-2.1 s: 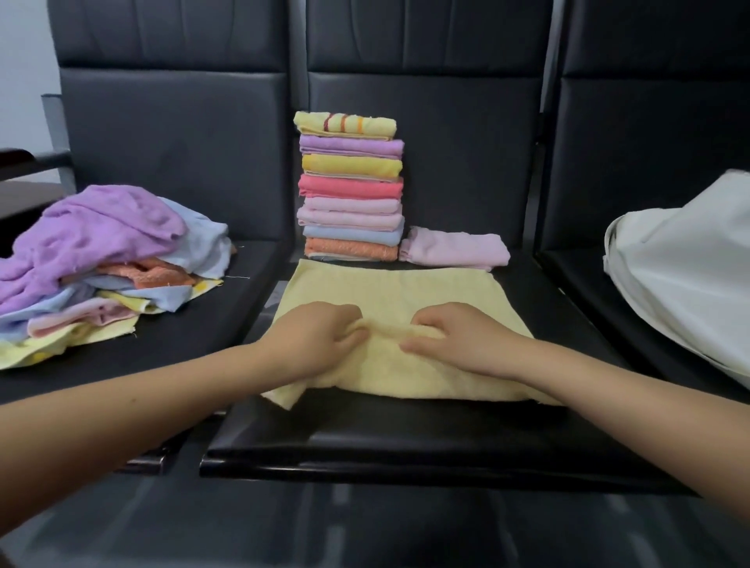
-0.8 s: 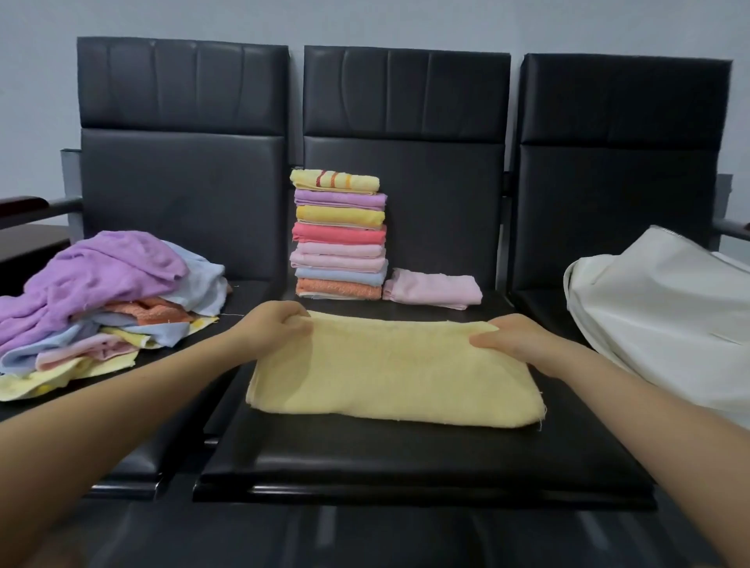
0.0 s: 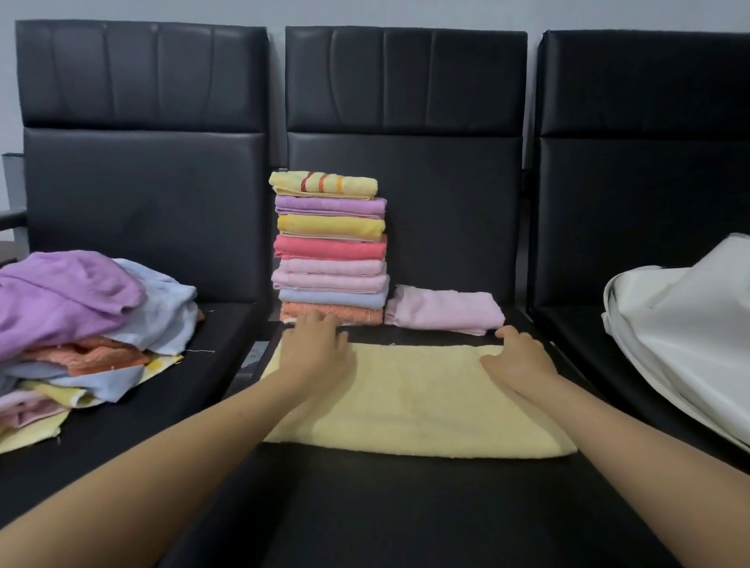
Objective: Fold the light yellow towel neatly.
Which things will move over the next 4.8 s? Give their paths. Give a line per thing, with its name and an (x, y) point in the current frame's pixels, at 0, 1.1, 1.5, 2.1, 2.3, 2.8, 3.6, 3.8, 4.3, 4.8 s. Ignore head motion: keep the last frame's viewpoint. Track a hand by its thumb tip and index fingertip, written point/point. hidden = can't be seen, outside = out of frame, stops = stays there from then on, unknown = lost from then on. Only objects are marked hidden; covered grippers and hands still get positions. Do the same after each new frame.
light yellow towel: (412, 398) (390, 402) (378, 400) (375, 396) (379, 394) (339, 395) (368, 358) (392, 361) (421, 320) (448, 290)
left hand: (340, 327)/(334, 324) (376, 356)/(374, 335) (371, 380)/(372, 353) (340, 347)/(350, 339) (337, 337)/(352, 345) (316, 357)/(302, 350) (341, 328)/(351, 351) (369, 317)/(398, 345) (415, 309)/(405, 311) (410, 300)/(403, 304)
right hand: (486, 355)/(499, 332) (426, 351)/(420, 339) (395, 385)/(407, 354) (405, 354)/(416, 356) (391, 324)/(387, 337) (344, 382)/(370, 352) (368, 345)/(373, 342) (395, 331)/(399, 344) (443, 325)/(449, 329) (483, 300)/(492, 304)

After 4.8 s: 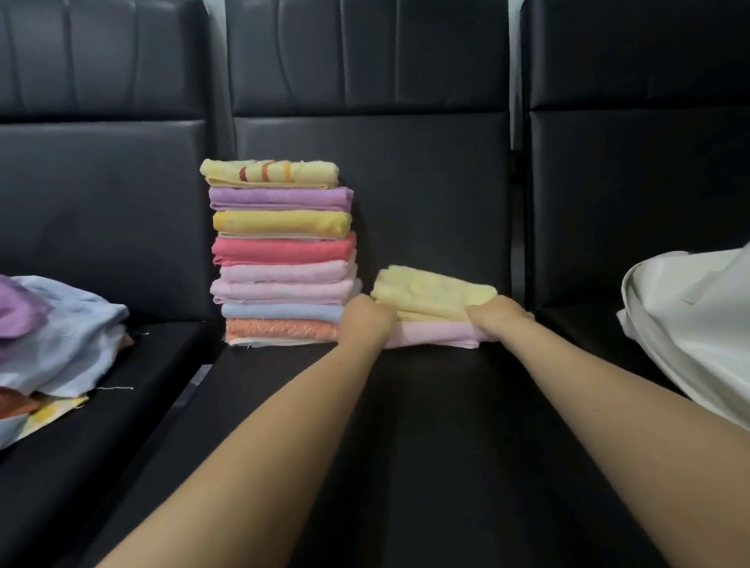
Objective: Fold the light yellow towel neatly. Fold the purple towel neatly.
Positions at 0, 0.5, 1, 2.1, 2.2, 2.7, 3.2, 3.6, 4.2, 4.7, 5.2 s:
purple towel: (18, 308) (18, 308) (21, 333) (305, 277) (354, 279) (410, 362) (393, 455) (399, 463) (392, 448) (399, 471) (368, 445)
left hand: (386, 308)/(378, 313) (228, 328)/(246, 344) outside outside/(103, 256) (175, 193)/(235, 238) (235, 265)/(247, 296) (246, 430)/(233, 446) (291, 390)/(297, 408) (231, 468)/(202, 520) (287, 476)/(263, 464) (248, 372)/(192, 400)
right hand: (475, 304)/(485, 309) (334, 346)/(321, 378) outside outside outside (450, 251)/(450, 274) (416, 396)/(445, 401) (406, 392)/(403, 400) (410, 543)/outside (387, 517)/(404, 495) (453, 494)/(526, 470)

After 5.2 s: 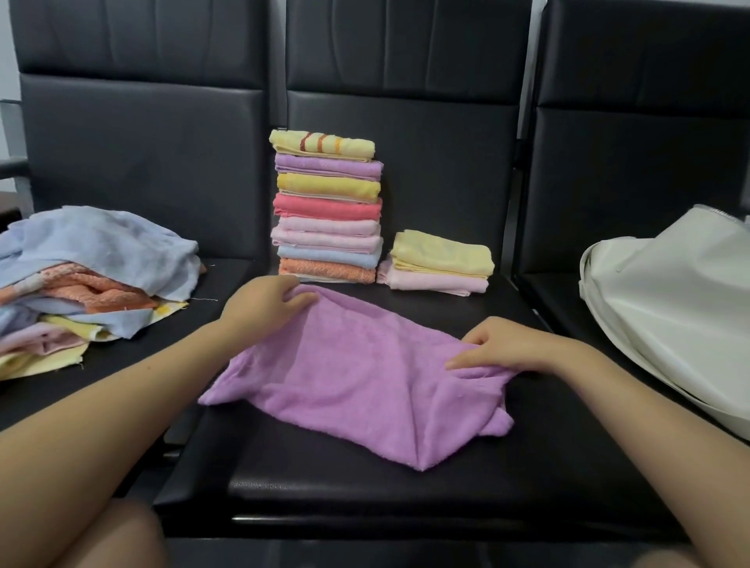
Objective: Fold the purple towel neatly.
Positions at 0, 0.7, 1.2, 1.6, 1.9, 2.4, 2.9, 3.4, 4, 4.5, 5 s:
purple towel: (373, 372) (396, 332) (396, 342) (383, 339) (369, 331) (396, 346) (398, 349) (392, 349) (399, 349) (396, 356) (374, 317)
left hand: (313, 290)/(281, 302) (301, 257)/(294, 267) (300, 296)/(289, 283) (299, 358)/(262, 355) (264, 297)/(275, 313) (304, 291)/(310, 300) (345, 367)/(320, 378) (308, 301)/(312, 308) (321, 333)/(296, 346) (311, 379)/(279, 360) (297, 232)/(307, 243)
right hand: (442, 366)/(487, 353) (483, 270)/(480, 273) (481, 301)/(488, 286) (397, 402)/(394, 378) (441, 309)/(437, 309) (439, 321)/(437, 339) (465, 322)/(472, 329) (462, 322)/(457, 328) (468, 293)/(465, 283) (460, 392)/(502, 380) (516, 236)/(513, 265)

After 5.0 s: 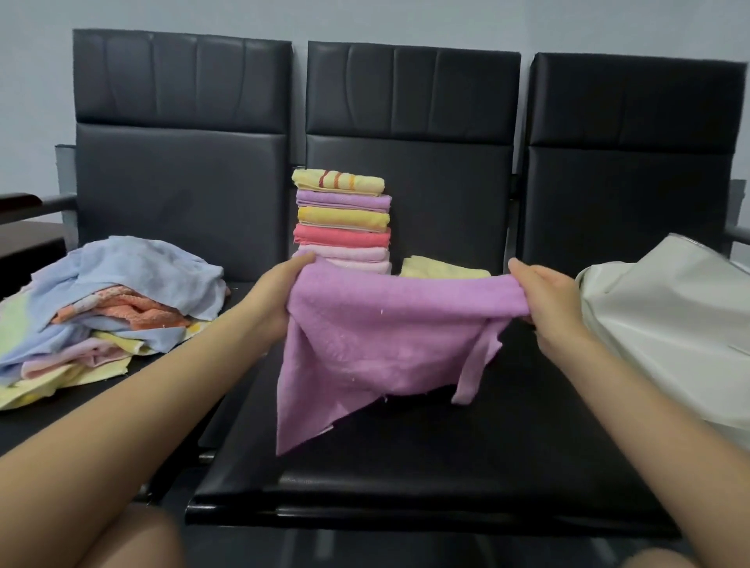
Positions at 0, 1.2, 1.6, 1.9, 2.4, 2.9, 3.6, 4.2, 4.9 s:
purple towel: (387, 331) (417, 355) (402, 380) (403, 375) (394, 357) (401, 354) (397, 365) (404, 412) (404, 420)
left hand: (321, 258)/(330, 267) (322, 318)/(328, 323) (307, 363)/(298, 328) (363, 414)/(356, 415) (352, 388)/(356, 392) (346, 339)/(319, 344) (350, 326)/(327, 346) (326, 344)/(322, 355) (341, 345)/(333, 348)
right hand: (509, 261)/(508, 286) (507, 313)/(504, 325) (498, 385)/(511, 360) (439, 407)/(445, 402) (418, 379)/(422, 389) (460, 324)/(476, 344) (448, 344)/(459, 363) (510, 341)/(501, 348) (503, 365)/(509, 374)

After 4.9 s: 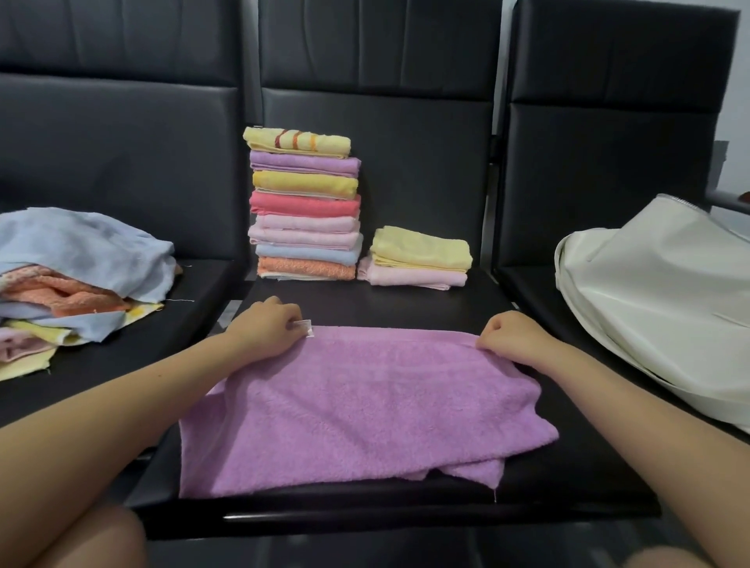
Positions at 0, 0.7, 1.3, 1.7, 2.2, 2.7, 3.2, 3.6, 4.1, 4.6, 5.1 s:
purple towel: (375, 404) (369, 400) (363, 302) (352, 193) (379, 357) (378, 383) (374, 393) (374, 391) (367, 382) (359, 366) (376, 357)
left hand: (305, 325)/(296, 329) (295, 325)/(266, 331) (211, 120)/(185, 169) outside (251, 164)/(225, 192) (282, 265)/(274, 280) (270, 284)/(251, 279) (331, 313)/(324, 318) (366, 493)/(366, 461) (366, 435)/(346, 415) (259, 332)/(238, 357)
right hand: (480, 342)/(486, 351) (473, 349)/(478, 356) (541, 154)/(532, 167) outside (513, 180)/(497, 174) (468, 287)/(457, 290) (450, 292)/(447, 273) (411, 324)/(409, 332) (397, 523)/(402, 473) (411, 423)/(415, 417) (497, 345)/(506, 360)

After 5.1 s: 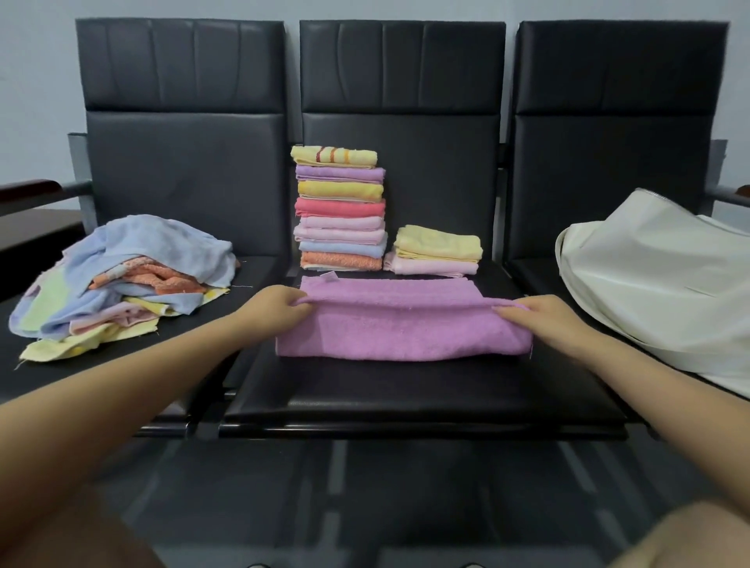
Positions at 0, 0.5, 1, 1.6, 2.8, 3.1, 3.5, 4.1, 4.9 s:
purple towel: (401, 323) (403, 333) (395, 315) (404, 325) (389, 324) (379, 322) (367, 321) (383, 315) (343, 315)
left hand: (312, 301)/(297, 318) (305, 302)/(295, 318) (307, 262)/(303, 275) (345, 277)/(347, 273) (381, 291)/(377, 262) (370, 291)/(372, 277) (353, 294)/(355, 283) (348, 281)/(361, 283) (319, 298)/(311, 303)
right hand: (496, 309)/(505, 324) (491, 300)/(486, 306) (476, 264)/(476, 277) (469, 289)/(485, 290) (407, 300)/(406, 280) (397, 304)/(402, 283) (391, 302)/(409, 300) (406, 276)/(414, 280) (340, 304)/(380, 301)

